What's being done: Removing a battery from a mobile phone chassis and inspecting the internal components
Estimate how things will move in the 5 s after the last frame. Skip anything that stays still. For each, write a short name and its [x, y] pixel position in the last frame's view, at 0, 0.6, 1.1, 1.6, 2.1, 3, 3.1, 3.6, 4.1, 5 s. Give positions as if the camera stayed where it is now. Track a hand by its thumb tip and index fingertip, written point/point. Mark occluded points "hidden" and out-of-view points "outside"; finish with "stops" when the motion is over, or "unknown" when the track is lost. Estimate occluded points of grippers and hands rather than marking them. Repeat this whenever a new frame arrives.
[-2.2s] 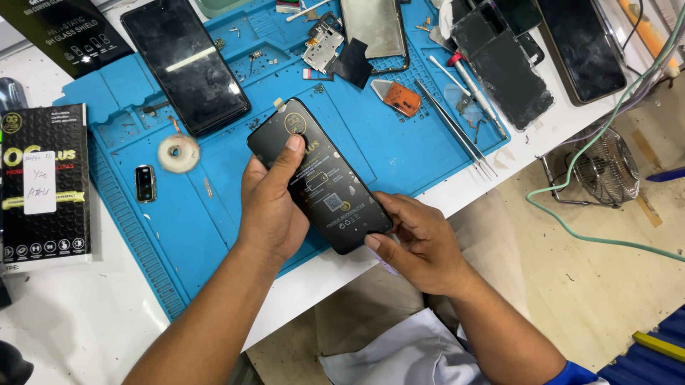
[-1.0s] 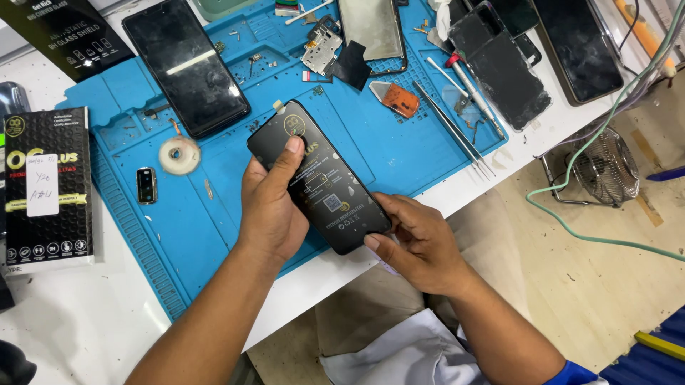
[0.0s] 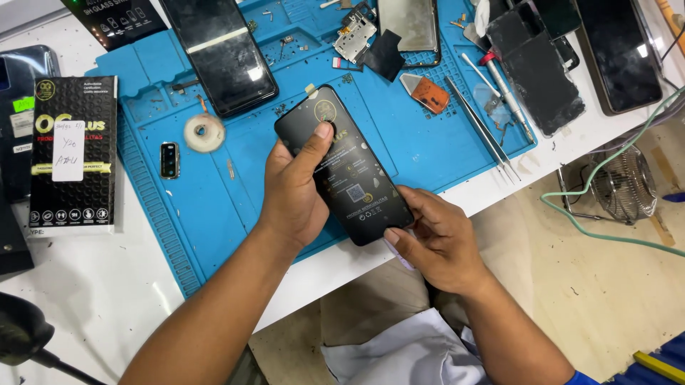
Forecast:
black smartphone with printed screen film and open back: [344, 166] [330, 157] [326, 156] [327, 157] [325, 157] [327, 156] [327, 156] [330, 155] [331, 158] [326, 153]
lavender charging cable: [398, 255] [392, 226] [387, 220] stops
left hand: [328, 124]/[326, 114] [298, 118]/[300, 105] [295, 120]/[290, 104] [301, 121]/[298, 103] [304, 120]/[296, 110] [301, 123]/[296, 105] [302, 124]/[296, 105] [303, 123]/[298, 105] [309, 119]/[302, 111] [299, 116]/[297, 116]
right hand: [394, 230]/[394, 192] [393, 229]/[387, 229] [388, 225]/[383, 201] [389, 229]/[392, 196] [392, 228]/[391, 197] [386, 227]/[384, 199] [387, 226]/[384, 200] [387, 226]/[385, 199] [392, 231]/[392, 200] [392, 231]/[392, 200]

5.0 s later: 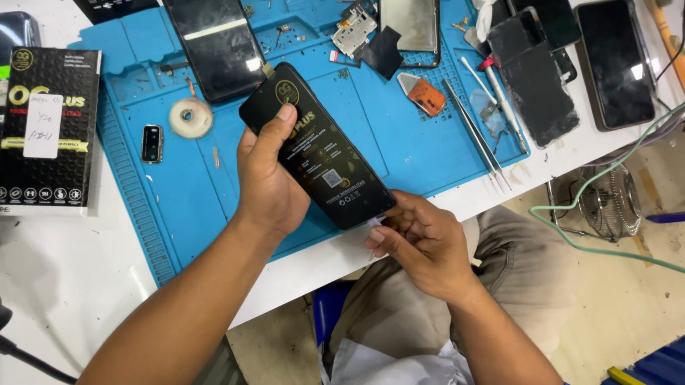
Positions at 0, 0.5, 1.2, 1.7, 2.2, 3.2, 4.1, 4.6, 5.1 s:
black smartphone with printed screen film and open back: [317, 147] [316, 142] [323, 148] [323, 145] [320, 143] [315, 166] stops
lavender charging cable: [375, 224] [373, 217] [380, 224] [377, 221] [375, 221] [359, 251] [347, 257] stops
left hand: [291, 106]/[289, 106] [291, 105]/[292, 93] [300, 111]/[298, 98] [301, 105]/[299, 97] [304, 106]/[301, 96] [316, 133]/[318, 111] [318, 135]/[315, 121] [317, 133]/[318, 119] [320, 134]/[320, 108]
right hand: [380, 232]/[381, 199] [375, 222]/[374, 187] [377, 226]/[380, 224] [376, 228]/[374, 212] [379, 228]/[377, 207] [359, 168]/[347, 169] [352, 176]/[344, 178] stops

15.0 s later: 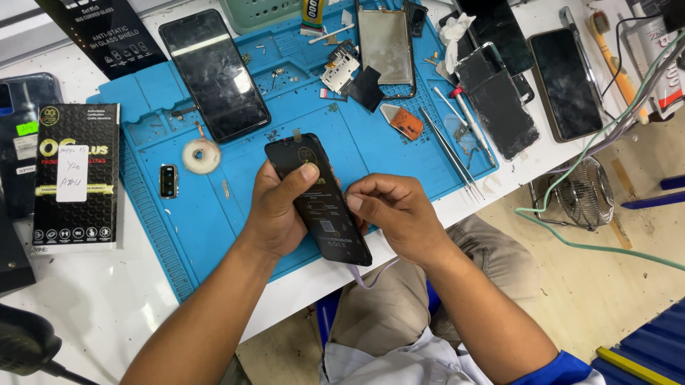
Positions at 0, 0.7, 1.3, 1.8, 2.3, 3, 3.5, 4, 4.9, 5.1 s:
black smartphone with printed screen film and open back: [318, 199] [316, 200] [317, 198] [317, 197] [317, 198] [317, 196] [320, 188] [326, 181] [346, 173] [348, 173]
lavender charging cable: [356, 275] [352, 276] [354, 274] [353, 273] [353, 274] [354, 273] [365, 265] [376, 256] stops
left hand: [317, 167]/[320, 160] [319, 170]/[317, 159] [320, 170]/[317, 159] [319, 167]/[317, 157] [316, 167]/[315, 157] [317, 166]/[316, 156] [309, 154]/[312, 149] [266, 145]/[298, 124] [277, 156]/[344, 137] [281, 160]/[346, 136]
right hand: [350, 199]/[342, 200] [351, 198]/[344, 199] [351, 197]/[344, 198] [350, 194]/[344, 198] [350, 195]/[344, 196] [350, 196]/[342, 195] [359, 204]/[349, 205] [364, 228]/[359, 214] [372, 224]/[368, 206] [372, 225]/[370, 205]

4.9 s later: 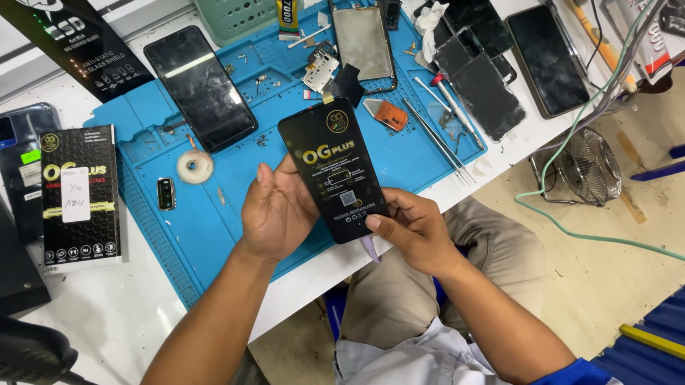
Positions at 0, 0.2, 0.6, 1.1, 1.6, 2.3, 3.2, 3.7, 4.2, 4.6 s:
black smartphone with printed screen film and open back: [333, 171] [335, 171] [335, 171] [335, 169] [336, 170] [350, 158] [284, 177] [288, 178] [342, 206] [346, 208]
lavender charging cable: [369, 247] [370, 248] [370, 245] [369, 244] [372, 244] hidden [348, 229] [393, 288] [429, 282] hidden
left hand: [262, 161]/[327, 137] [265, 165]/[329, 135] [268, 167]/[329, 135] [270, 169]/[329, 134] [270, 167]/[331, 135] [305, 179]/[329, 146] [293, 191]/[297, 123] [295, 191]/[310, 126] [321, 196]/[384, 176] [318, 194]/[379, 197]
right hand: [364, 219]/[359, 201] [365, 220]/[360, 201] [367, 219]/[364, 204] [367, 219]/[365, 204] [369, 220]/[367, 205] [377, 206]/[368, 198] [347, 235]/[349, 227] [378, 292]/[369, 290] [418, 197]/[406, 176] [401, 176]/[381, 170]

